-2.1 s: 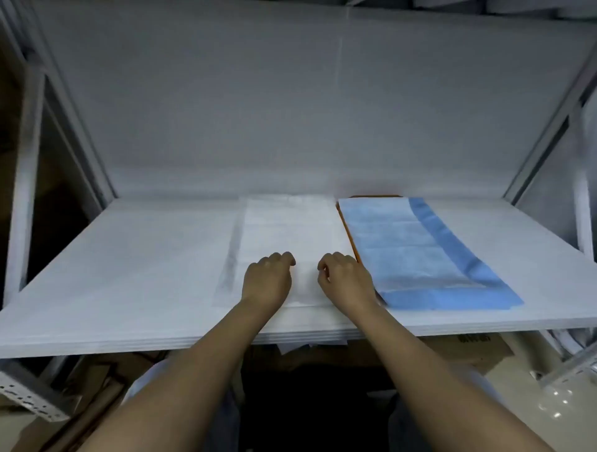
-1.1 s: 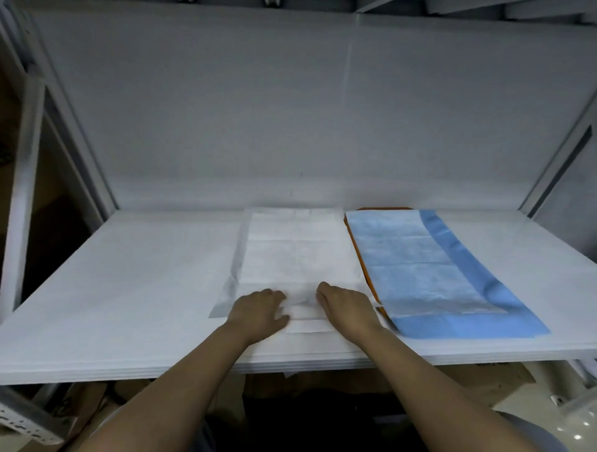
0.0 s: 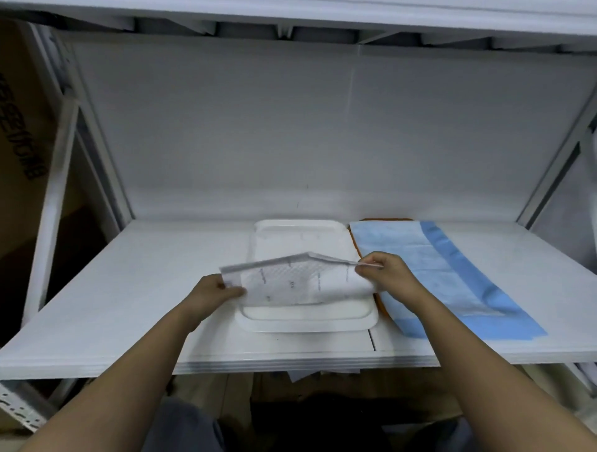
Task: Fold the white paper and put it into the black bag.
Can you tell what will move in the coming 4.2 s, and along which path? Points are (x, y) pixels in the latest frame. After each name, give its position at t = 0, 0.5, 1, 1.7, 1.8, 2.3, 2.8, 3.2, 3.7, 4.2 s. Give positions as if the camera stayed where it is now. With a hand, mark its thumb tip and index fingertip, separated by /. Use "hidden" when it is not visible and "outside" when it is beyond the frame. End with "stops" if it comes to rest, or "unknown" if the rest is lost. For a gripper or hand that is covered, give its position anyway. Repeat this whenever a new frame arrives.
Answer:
white paper sheet: (302, 281) (297, 280) (297, 285) (301, 281) (301, 281) (300, 279) (299, 280) (300, 281) (299, 275) (287, 294)
left hand: (248, 288)/(241, 290) (229, 270)/(220, 279) (228, 283)/(221, 291) (291, 297)/(284, 276) (280, 293)/(274, 273) (260, 289)/(270, 273) (289, 303)/(294, 298) (293, 306)/(298, 302) (285, 278)/(295, 296) (252, 301)/(265, 293)
right hand: (355, 267)/(356, 269) (357, 269)/(357, 264) (355, 283)/(360, 276) (314, 296)/(319, 276) (323, 294)/(327, 275) (324, 306)/(323, 297) (341, 313)/(338, 303) (345, 322)/(339, 311) (314, 293)/(315, 292) (309, 306)/(312, 311)

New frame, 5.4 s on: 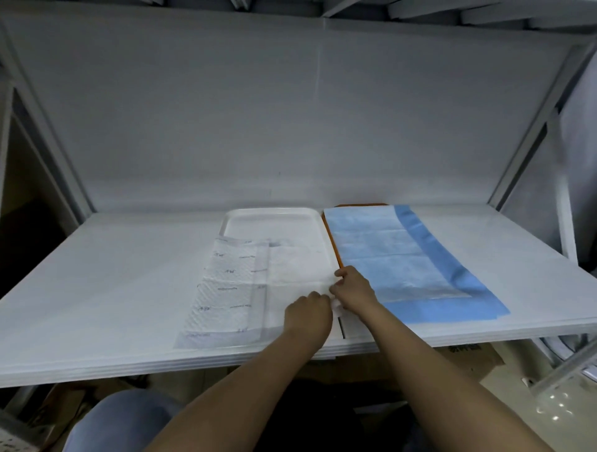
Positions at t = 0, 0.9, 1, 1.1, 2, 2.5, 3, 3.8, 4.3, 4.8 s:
white paper sheet: (261, 287) (250, 294) (244, 300) (240, 306) (242, 297) (244, 292) (269, 282) (275, 275) (275, 283) (276, 277)
left hand: (324, 300)/(323, 297) (234, 250)/(246, 255) (225, 250)/(244, 258) (229, 256)/(228, 265) (234, 303)/(236, 285) (233, 306)/(233, 291) (226, 314)/(246, 294) (242, 290)/(235, 290) (251, 282)/(239, 258) (273, 276)/(265, 252)
right hand: (331, 288)/(335, 276) (248, 255)/(243, 255) (234, 262)/(229, 269) (231, 268)/(223, 269) (253, 320)/(245, 301) (280, 319)/(252, 302) (296, 292)/(298, 296) (302, 280)/(307, 274) (303, 275)/(308, 260) (274, 269)/(290, 251)

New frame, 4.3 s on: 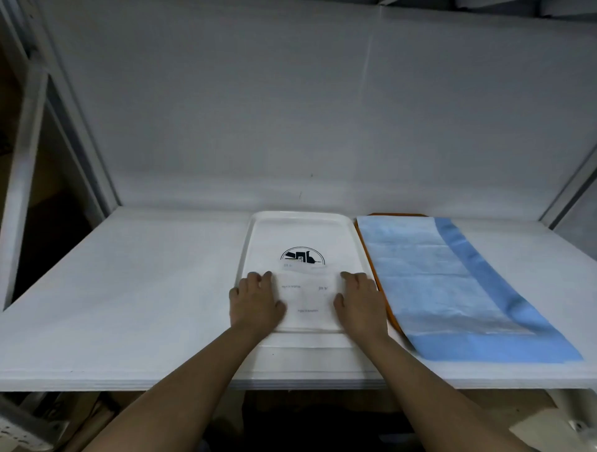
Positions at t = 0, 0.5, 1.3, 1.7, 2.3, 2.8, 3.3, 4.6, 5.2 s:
left hand: (280, 297)/(268, 268) (305, 292)/(294, 262) (300, 317)/(295, 291) (298, 320)/(293, 287) (304, 323)/(298, 292) (304, 320)/(302, 289) (291, 304)/(293, 297) (306, 297)/(301, 272) (299, 300)/(294, 276)
right hand: (339, 294)/(343, 276) (307, 285)/(322, 263) (321, 312)/(325, 289) (308, 323)/(312, 290) (317, 322)/(322, 299) (319, 316)/(310, 289) (327, 310)/(323, 301) (331, 296)/(335, 280) (311, 303)/(321, 280)

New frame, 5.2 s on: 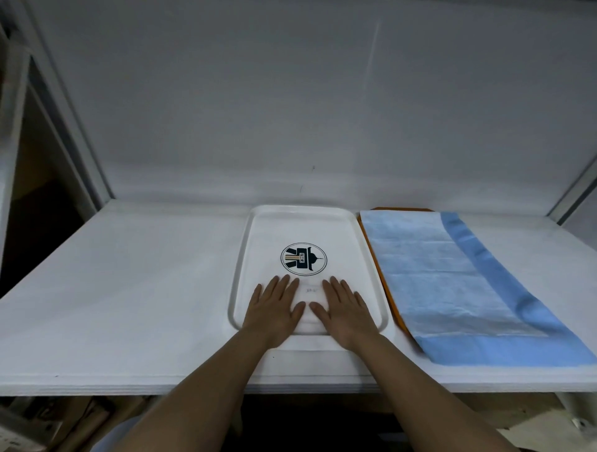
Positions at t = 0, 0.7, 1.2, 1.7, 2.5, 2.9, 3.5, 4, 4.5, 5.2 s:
white paper sheet: (311, 305) (309, 307) (309, 308) (305, 287) (339, 399) outside outside outside outside outside
left hand: (301, 299)/(296, 273) (300, 315)/(292, 285) (294, 306)/(295, 284) (291, 285)/(284, 284) (330, 431)/(329, 404) outside/(303, 439) outside outside outside outside
right hand: (313, 302)/(324, 278) (315, 319)/(323, 287) (322, 312)/(323, 293) (318, 277)/(331, 260) (359, 381)/(356, 363) outside/(369, 433) outside outside outside outside

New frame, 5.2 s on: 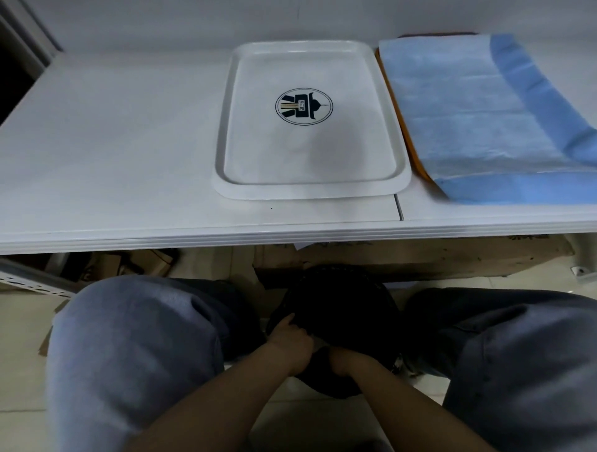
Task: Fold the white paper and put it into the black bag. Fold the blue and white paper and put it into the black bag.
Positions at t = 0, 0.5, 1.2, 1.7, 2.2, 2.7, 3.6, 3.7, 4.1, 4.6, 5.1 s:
white paper sheet: (319, 344) (319, 340) (318, 330) (328, 348) (324, 347) (324, 347) hidden hidden hidden hidden hidden
left hand: (301, 341)/(302, 334) (302, 340)/(303, 330) (309, 355)/(302, 339) (307, 356)/(303, 341) (303, 341)/(302, 330) (313, 319)/(304, 315) (369, 198)/(357, 189) (382, 182)/(371, 172) (431, 153)/(431, 128) (451, 189)/(467, 145) (483, 156)/(487, 100)
right hand: (321, 347)/(323, 335) (329, 350)/(324, 335) (337, 337)/(333, 340) (322, 365)/(328, 357) (327, 346)/(326, 330) (336, 312)/(339, 310) (429, 189)/(423, 195) (440, 171)/(440, 181) (456, 174)/(458, 147) (473, 194)/(469, 159) (524, 134)/(499, 128)

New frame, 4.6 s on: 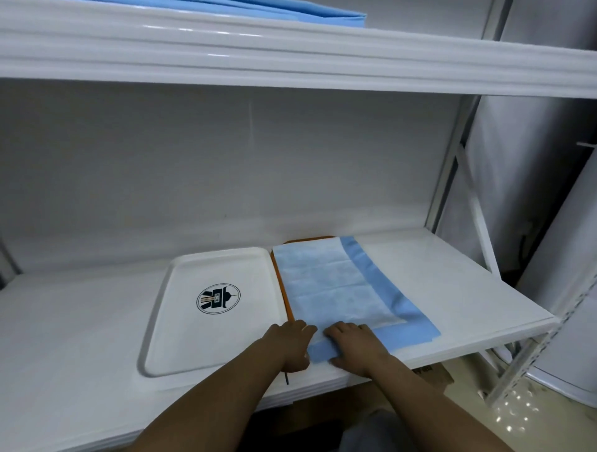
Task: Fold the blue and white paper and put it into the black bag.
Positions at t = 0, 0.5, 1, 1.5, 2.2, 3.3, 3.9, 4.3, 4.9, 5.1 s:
blue and white paper sheet: (345, 294) (344, 289) (344, 293) (315, 295) (305, 307) (326, 302) (322, 303) (320, 311) (324, 303) (323, 301)
left hand: (308, 354)/(315, 320) (323, 328)/(318, 292) (328, 318)/(335, 302) (263, 329)/(275, 322) (244, 348)/(242, 322) (265, 300)/(260, 303) (262, 287)/(258, 293) (262, 296)/(255, 299) (263, 299)/(270, 303) (260, 305)/(269, 303)
right hand: (330, 353)/(325, 327) (341, 311)/(332, 306) (351, 335)/(341, 320) (362, 354)/(355, 343) (366, 309)/(355, 305) (365, 257)/(366, 266) (361, 264)/(361, 263) (360, 275)/(365, 271) (278, 318)/(286, 287) (288, 327)/(280, 316)

